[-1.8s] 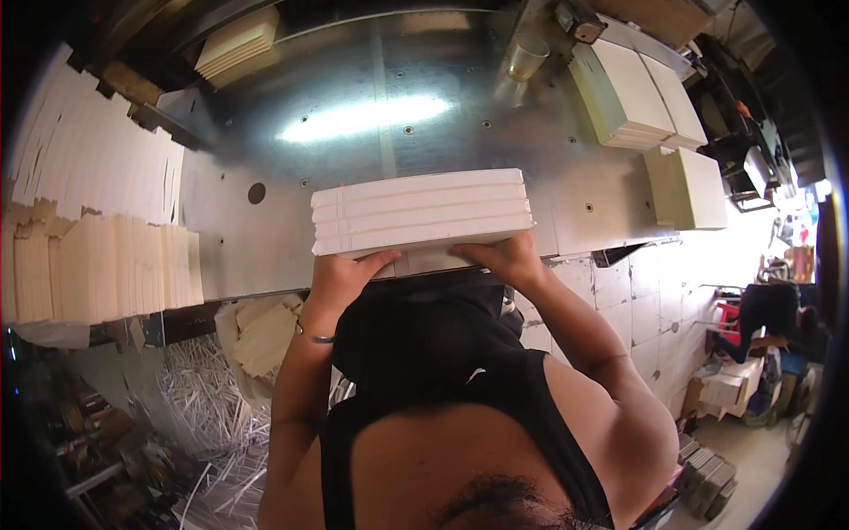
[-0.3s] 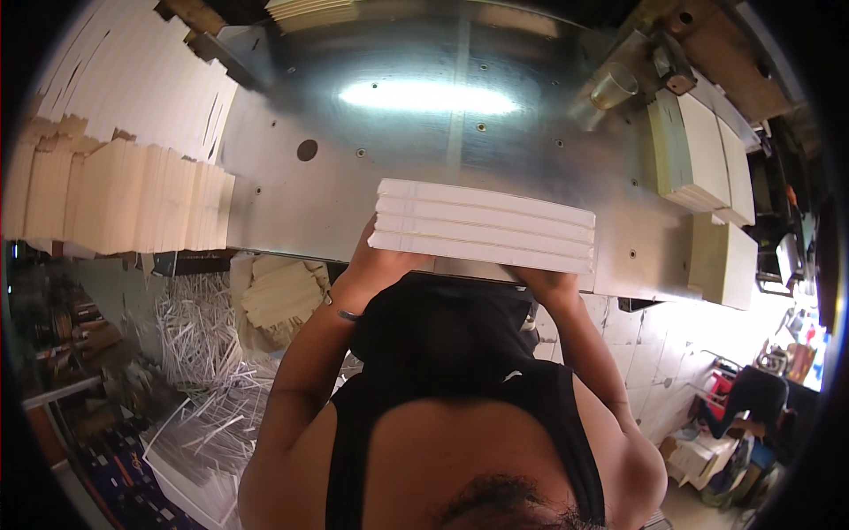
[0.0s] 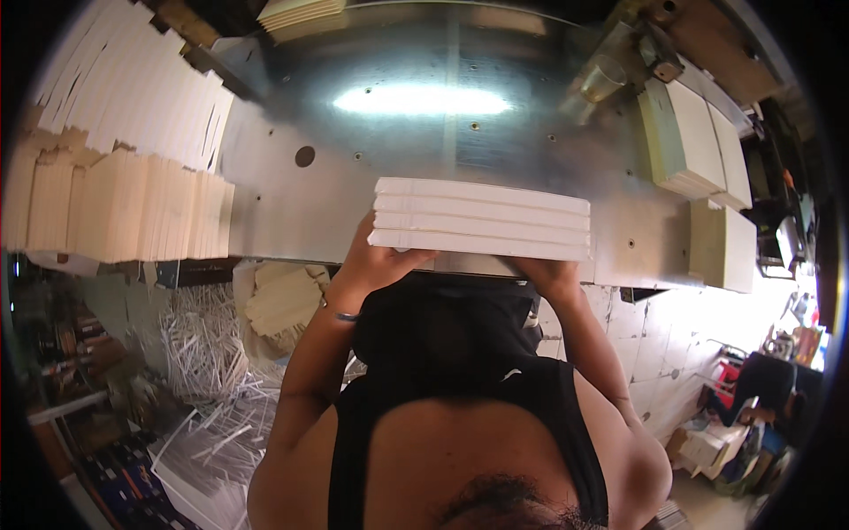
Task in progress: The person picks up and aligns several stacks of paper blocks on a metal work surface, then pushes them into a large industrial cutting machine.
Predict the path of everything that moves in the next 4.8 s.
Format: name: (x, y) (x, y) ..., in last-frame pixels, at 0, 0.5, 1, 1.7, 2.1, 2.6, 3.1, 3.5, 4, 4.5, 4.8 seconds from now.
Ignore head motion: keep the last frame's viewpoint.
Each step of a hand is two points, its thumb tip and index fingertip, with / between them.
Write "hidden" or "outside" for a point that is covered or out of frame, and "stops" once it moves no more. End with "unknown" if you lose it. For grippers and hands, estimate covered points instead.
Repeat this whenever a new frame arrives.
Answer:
stack of cream paper blocks: (480, 221) (474, 217) (523, 220) (476, 220) (478, 217) (479, 214) (469, 221) (438, 220) (441, 216) stops
left hand: (436, 254)/(428, 210) (416, 243)/(425, 171) (537, 255)/(530, 190) (423, 248)/(420, 161) (441, 240)/(435, 208) (444, 241)/(436, 211) (433, 242)/(425, 214) (397, 244)/(391, 222) (402, 244)/(383, 208) stops
right hand: (506, 245)/(519, 219) (502, 250)/(525, 209) (504, 252)/(525, 213) (504, 249)/(520, 216) (505, 248)/(518, 219) (505, 249)/(521, 216) (500, 248)/(523, 212) (494, 249)/(523, 212) (493, 250)/(524, 213) (513, 259)/(537, 217) (513, 258)/(536, 218)

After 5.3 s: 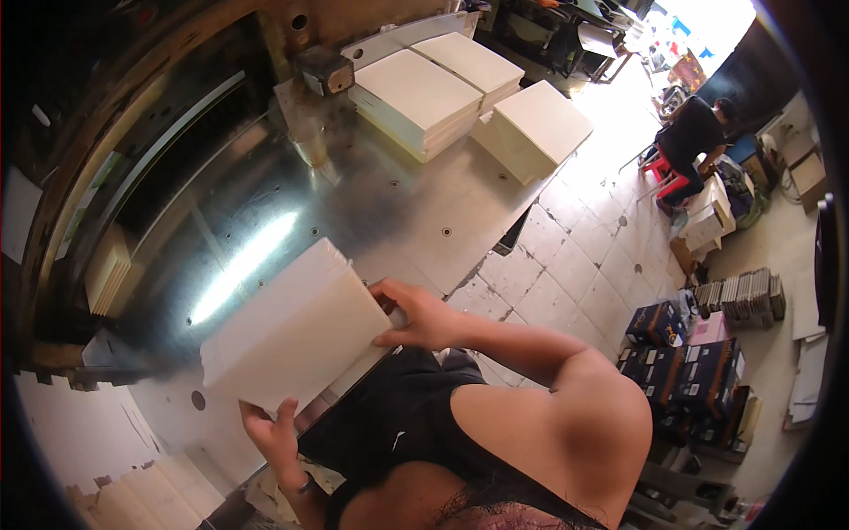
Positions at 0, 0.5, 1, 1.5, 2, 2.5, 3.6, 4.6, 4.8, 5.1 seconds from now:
stack of cream paper blocks: (297, 337) (297, 269) (198, 213) (154, 203) (151, 199) (147, 198) (175, 188) (148, 205) stops
left hand: (293, 395)/(259, 377) (280, 324)/(232, 311) (173, 239)/(140, 276) (165, 192)/(150, 235) (162, 196)/(147, 233) (158, 196)/(145, 227) (151, 206)/(147, 226) (136, 220)/(139, 216) stops
right hand: (379, 341)/(367, 297) (368, 265)/(366, 253) (248, 184)/(258, 181) (194, 160)/(200, 169) (189, 156)/(193, 164) (189, 151)/(190, 162) (168, 172)/(182, 166) (172, 211)/(175, 174) stops

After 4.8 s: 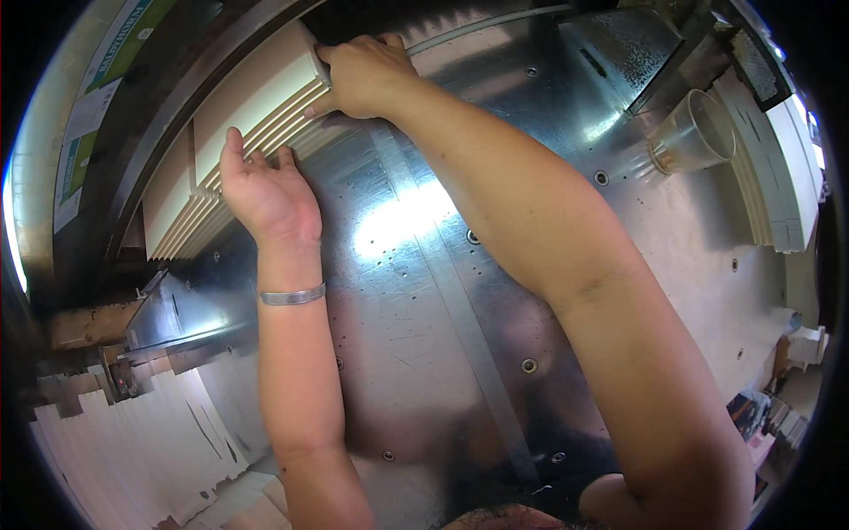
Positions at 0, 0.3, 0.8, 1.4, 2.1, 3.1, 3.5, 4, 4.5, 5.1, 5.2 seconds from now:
left hand: (229, 134)/(238, 122) (229, 136)/(238, 122) (231, 133)/(240, 121) (234, 135)/(244, 126) (258, 112)/(241, 146) (250, 144)/(230, 166) (248, 144)/(230, 166) (275, 120)/(246, 143) (298, 107)/(253, 139) (290, 102)/(252, 137) (290, 104)/(251, 141)
right hand: (309, 118)/(323, 53) (308, 120)/(323, 54) (307, 120)/(324, 57) (317, 124)/(327, 59) (320, 103)/(340, 45) (320, 95)/(337, 44) (318, 99)/(335, 48) (320, 101)/(337, 46) (323, 97)/(341, 36) (320, 101)/(337, 42) (317, 102)/(333, 40)

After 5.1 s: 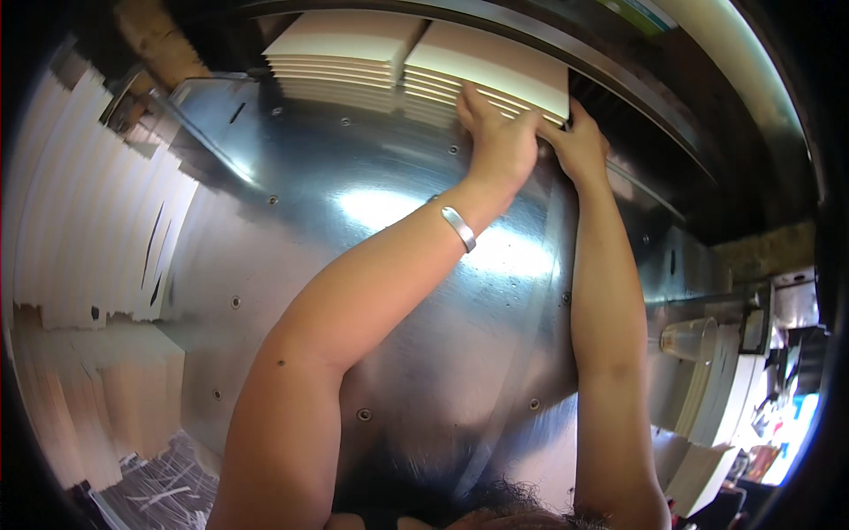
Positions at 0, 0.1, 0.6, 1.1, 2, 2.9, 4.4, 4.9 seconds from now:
stack of cream paper blocks: (488, 72) (485, 73) (498, 78) (498, 79) (509, 86) (495, 83) (518, 99) (518, 99)
left hand: (538, 110)/(464, 84) (534, 109)/(459, 84) (529, 110)/(457, 87) (523, 114)/(456, 85) (516, 109)/(456, 80) (529, 116)/(457, 89) (467, 398)/(464, 339) (457, 401)/(452, 340)
right hand: (523, 119)/(558, 95) (523, 118)/(558, 92) (518, 112)/(562, 82) (516, 113)/(556, 82) (552, 110)/(550, 89) (556, 278)/(565, 214) (506, 345)/(541, 294) (671, 490)/(672, 482)

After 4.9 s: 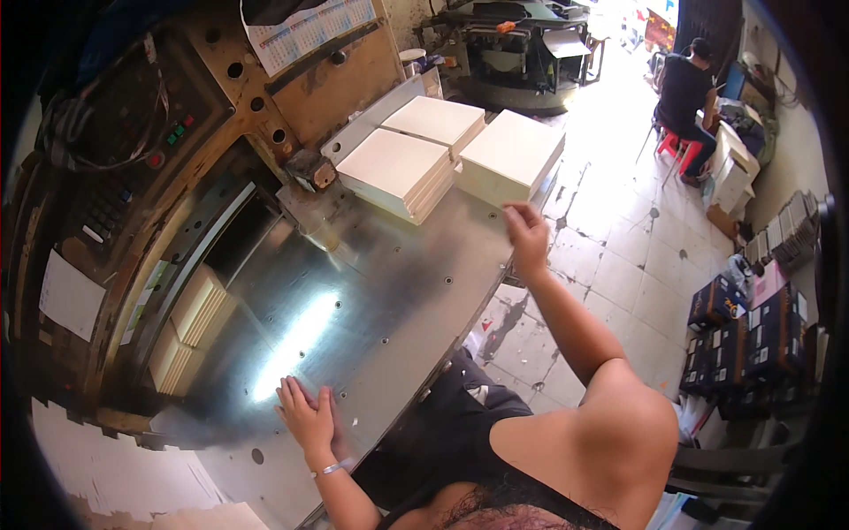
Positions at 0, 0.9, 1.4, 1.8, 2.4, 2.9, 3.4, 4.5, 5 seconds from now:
stack of cream paper blocks: (512, 150) (529, 157) (489, 232) (340, 383) (336, 411) (337, 391) (352, 404) (345, 410) (344, 413)
right hand: (501, 215)/(500, 212) (547, 167)/(542, 172) (526, 238)/(526, 230) (390, 372)/(347, 343) (379, 383)/(322, 350) (397, 380)/(380, 360) (396, 386)/(374, 347) (391, 398)/(375, 371) (391, 399)/(377, 376)

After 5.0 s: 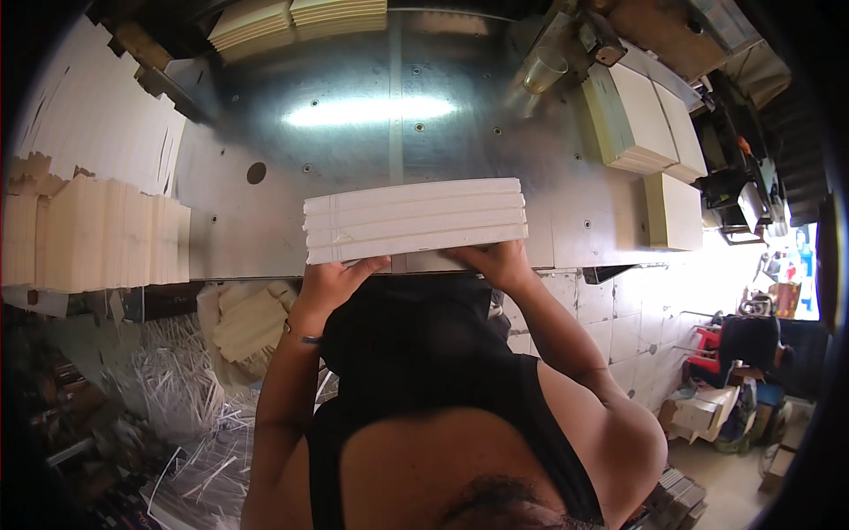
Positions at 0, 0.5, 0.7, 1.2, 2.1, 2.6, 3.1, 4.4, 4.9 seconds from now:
stack of cream paper blocks: (415, 223) (419, 222) (417, 223) (418, 222) (416, 227) (417, 223) (421, 229) (435, 196) (430, 201)
left hand: (389, 259)/(379, 232) (391, 260)/(382, 237) (390, 260)/(378, 235) (391, 263)/(382, 241) (392, 266)/(375, 233) (391, 264)/(375, 235) (391, 259)/(375, 226) (397, 243)/(335, 181) (389, 246)/(366, 213)
right hand: (452, 250)/(461, 218) (545, 225)/(520, 194) (526, 194)/(529, 199) (541, 214)/(553, 220) (490, 256)/(497, 242) (508, 252)/(524, 230) (484, 275)/(502, 250) (502, 217)/(492, 191) (465, 237)/(474, 219)

